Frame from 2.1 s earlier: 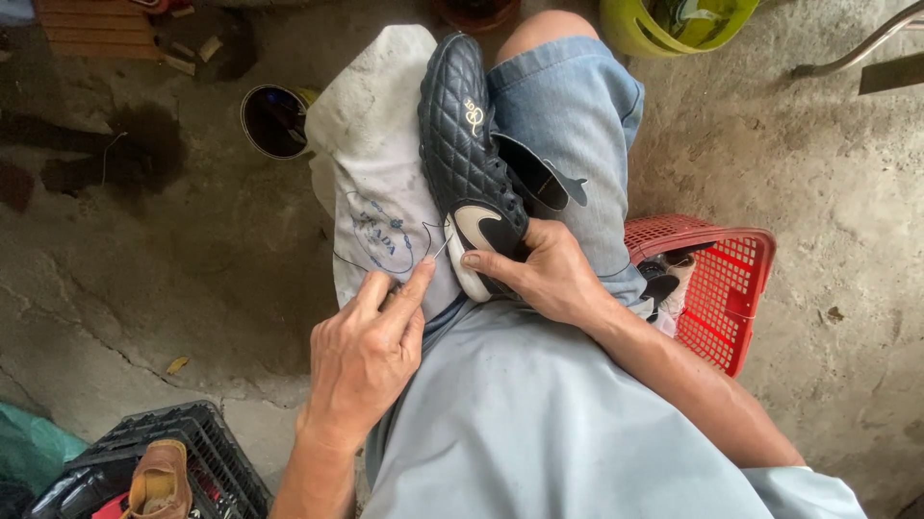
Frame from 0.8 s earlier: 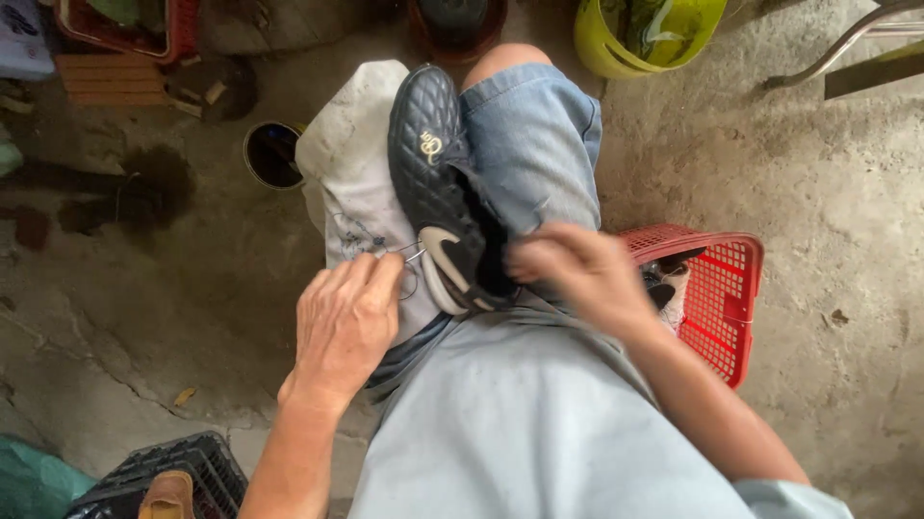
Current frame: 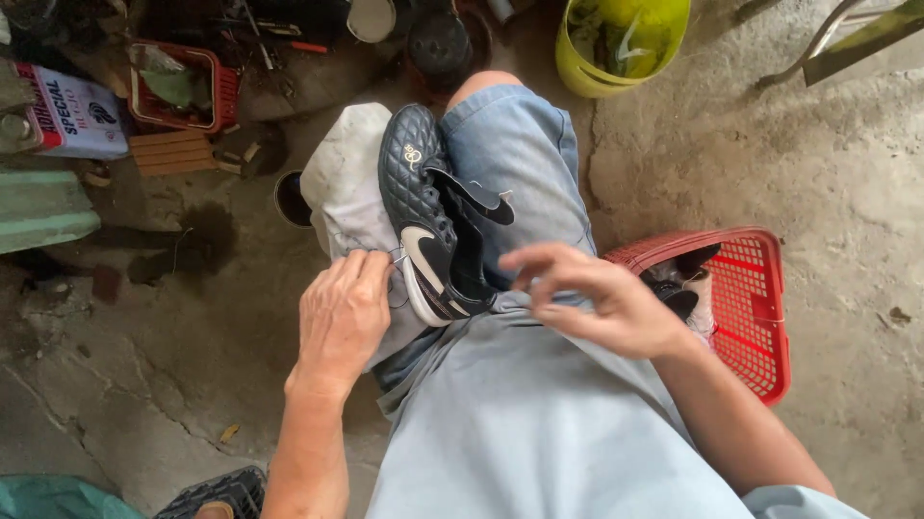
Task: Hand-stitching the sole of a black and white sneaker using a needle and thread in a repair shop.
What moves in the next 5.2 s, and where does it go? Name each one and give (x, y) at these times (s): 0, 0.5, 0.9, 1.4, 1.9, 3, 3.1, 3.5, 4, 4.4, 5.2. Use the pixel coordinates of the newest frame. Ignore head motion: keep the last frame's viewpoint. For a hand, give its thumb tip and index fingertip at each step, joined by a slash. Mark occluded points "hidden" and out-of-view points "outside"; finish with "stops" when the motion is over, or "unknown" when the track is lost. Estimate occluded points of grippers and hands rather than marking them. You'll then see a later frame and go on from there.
black and white sneaker: (429, 219) (438, 217) (441, 210) (440, 206) (443, 206) (437, 192) (439, 190) (435, 192) (436, 195) (442, 196) (448, 201)
stitching awl with wooden handle: (391, 259) (406, 254) (413, 249) (407, 247) (269, 324) (389, 281) (382, 311) (366, 323) (386, 268) (142, 432) (388, 274)
black thread: (396, 281) (411, 280) (412, 265) (414, 245) (384, 276) (408, 246) (403, 257) (393, 270) (391, 227) (384, 254) (545, 244)
left hand: (386, 269)/(388, 273) (399, 269)/(402, 275) (402, 266)/(404, 272) (420, 259)/(402, 260) (314, 322)/(259, 348) (411, 266)/(416, 273) (425, 298)/(413, 312) (387, 294)/(370, 334) (403, 245)/(403, 237) (148, 414)/(177, 424) (413, 254)/(394, 220)
right hand: (540, 310)/(538, 321) (473, 244)/(452, 235) (470, 247)/(442, 225) (484, 244)/(458, 232) (482, 247)/(469, 242) (439, 293)/(449, 197) (437, 281)/(447, 195) (435, 268)/(443, 190) (442, 246)/(447, 177) (478, 228)/(468, 168) (690, 227)/(671, 233)

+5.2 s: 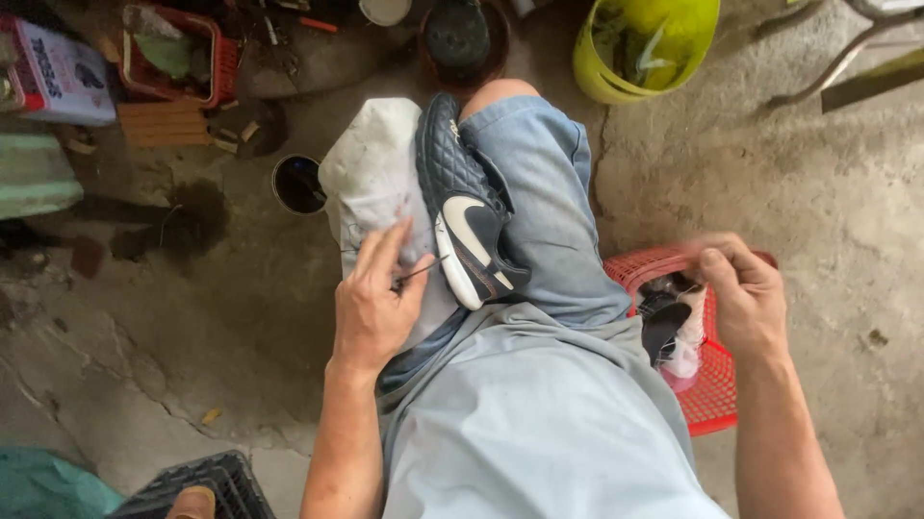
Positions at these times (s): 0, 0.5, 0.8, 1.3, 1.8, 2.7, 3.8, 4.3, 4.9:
black and white sneaker: (466, 205) (466, 205) (466, 205) (457, 201) (452, 184) (450, 176) (458, 185) (435, 202) (436, 206)
stitching awl with wooden handle: (403, 278) (438, 305) (445, 307) (385, 294) (412, 263) (414, 249) (432, 238) (384, 261) (394, 261)
black thread: (556, 252) (377, 270) (380, 276) (399, 248) (399, 248) (399, 248) hidden (387, 274) (399, 286)
left hand: (430, 259)/(413, 223) (433, 272)/(446, 250) (435, 275)/(451, 256) (394, 302)/(397, 273) (400, 296)/(416, 269) (392, 284)/(416, 258) (424, 260)/(451, 234) (384, 270)/(388, 268) (387, 268)/(395, 264)
right hand: (708, 252)/(687, 256) (709, 226)/(696, 258) (690, 256)/(680, 286) (486, 274)/(494, 235) (444, 266)/(454, 247) (447, 261)/(451, 246) (453, 258)/(460, 252) (620, 219)/(608, 214) (535, 331)/(528, 327)

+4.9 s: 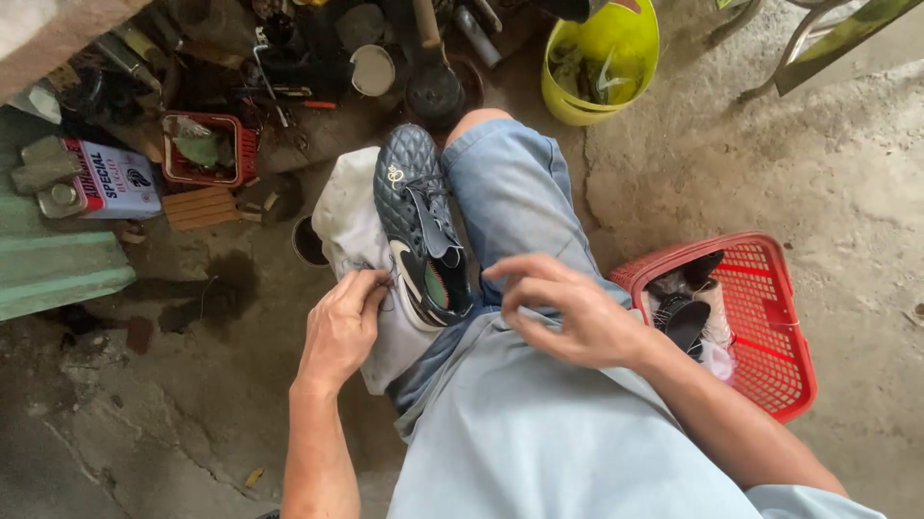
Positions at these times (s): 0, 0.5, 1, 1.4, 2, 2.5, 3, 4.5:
black and white sneaker: (422, 231) (430, 230) (431, 229) (432, 227) (436, 231) (450, 229) stops
stitching awl with wooden handle: (388, 283) (403, 271) (406, 265) (406, 266) (408, 282) (384, 332) (370, 323) (413, 290)
black thread: (390, 298) hidden hidden hidden (419, 274) (382, 285) (394, 278) (362, 288)
left hand: (383, 289)/(390, 285) (392, 296)/(404, 284) (395, 282)/(405, 286) (402, 278)/(403, 284) (424, 286)/(398, 295) (442, 331)/(385, 314) (413, 304)/(400, 309) (417, 276)/(407, 246)
right hand: (513, 320)/(507, 318) (465, 266)/(448, 259) (461, 258)/(448, 254) (461, 265)/(462, 262) (478, 266)/(455, 255) (496, 258)/(512, 262) (499, 304)/(500, 242) (471, 317)/(468, 237)

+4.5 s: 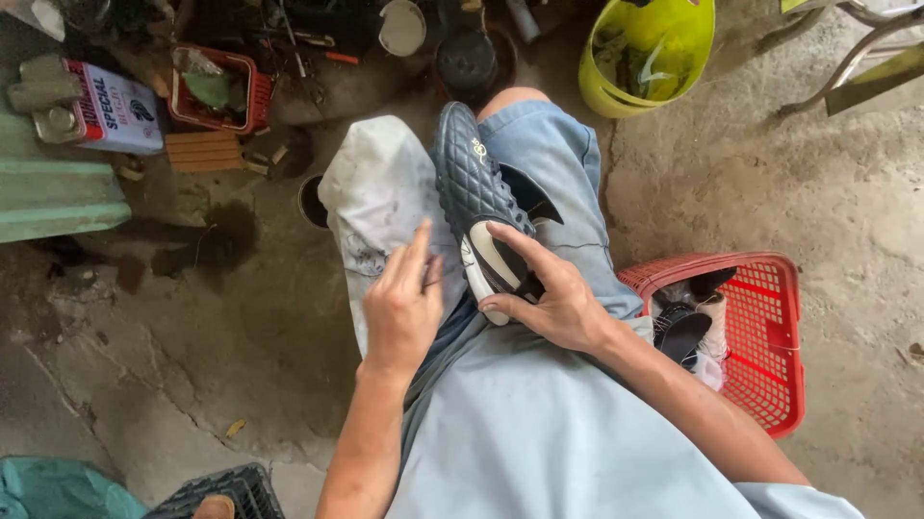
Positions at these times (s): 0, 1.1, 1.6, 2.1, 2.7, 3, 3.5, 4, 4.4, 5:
black and white sneaker: (478, 208) (472, 189) (472, 189) (472, 189) (466, 187) (460, 184) (457, 179) (455, 177) (458, 175) (464, 180)
stitching awl with wooden handle: (429, 270) (248, 329) (413, 280) (442, 297) (392, 290) (410, 286) (431, 262) (431, 258) (439, 254) (447, 254)
black thread: (378, 262) (401, 259) (402, 239) (394, 261) (411, 248) stops
left hand: (434, 255)/(429, 223) (249, 296)/(256, 328) (433, 258)/(441, 251) (459, 271)/(471, 270) (409, 289)/(407, 276) (414, 305)/(418, 267) (412, 297)/(427, 263) (406, 298)/(427, 256) (411, 289)/(438, 252) (427, 271)/(459, 246)
right hand: (485, 306)/(496, 222) (633, 247)/(628, 241) (713, 186)/(707, 227) (678, 219)/(683, 247) (489, 270)/(498, 240) (467, 270)/(488, 276) (469, 269)/(472, 265) (467, 272)/(490, 278) (467, 266)/(461, 258) (468, 267)/(462, 262)

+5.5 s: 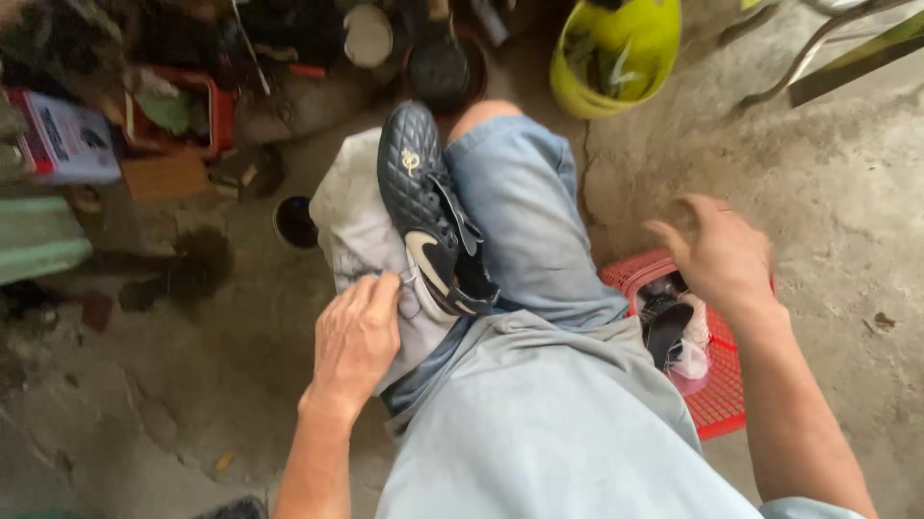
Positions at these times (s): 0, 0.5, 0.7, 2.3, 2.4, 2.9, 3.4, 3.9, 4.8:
black and white sneaker: (430, 213) (435, 218) (441, 223) (448, 213) (445, 228) (451, 225) (440, 215) (441, 217) (457, 221)
stitching awl with wooden handle: (403, 283) (404, 280) (410, 280) hidden (389, 324) (385, 346) (412, 346) (369, 337) (419, 318)
black thread: (409, 298) (414, 307) (410, 329) hidden hidden (414, 298) (398, 296) (411, 302) (366, 292)
left hand: (393, 296)/(396, 292) (392, 296)/(403, 293) (401, 294)/(405, 294) (405, 328)/(354, 335) (431, 326)/(391, 327) (426, 319)/(411, 315) (425, 319)/(423, 348) (402, 302)/(398, 319) (430, 296)/(420, 270)
right hand: (661, 226)/(667, 204) (532, 297)/(528, 296) (547, 326)/(533, 336) (492, 281)/(493, 271) (559, 247)/(556, 248) (496, 314)/(505, 239) (448, 302)/(452, 235) (451, 308)/(458, 232) (461, 297)/(469, 223)

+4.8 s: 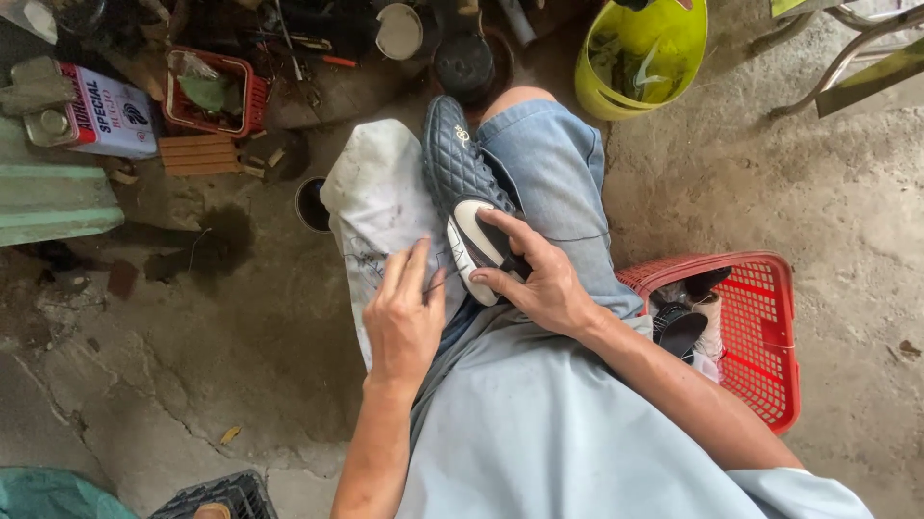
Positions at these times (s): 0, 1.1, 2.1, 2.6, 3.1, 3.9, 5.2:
black and white sneaker: (471, 199) (474, 199) (474, 199) (474, 199) (462, 187) (457, 178) (447, 185)
stitching awl with wooden handle: (427, 291) (309, 307) (446, 303) (398, 285) (412, 295) (433, 262) (414, 266)
black thread: (378, 264) (399, 261) (398, 276) (413, 270) (413, 270) (413, 270) (419, 263)
left hand: (440, 271)/(431, 244) (325, 287)/(315, 273) (453, 272)/(464, 264) (411, 285)/(407, 266) (417, 309)/(424, 275) (410, 298)/(432, 273) (410, 277)/(408, 277)
right hand: (469, 270)/(482, 196) (528, 257)/(560, 260) (670, 215)/(666, 245) (582, 247)/(578, 225) (457, 271)/(462, 246) (453, 259)/(467, 257) (599, 225)/(591, 228)

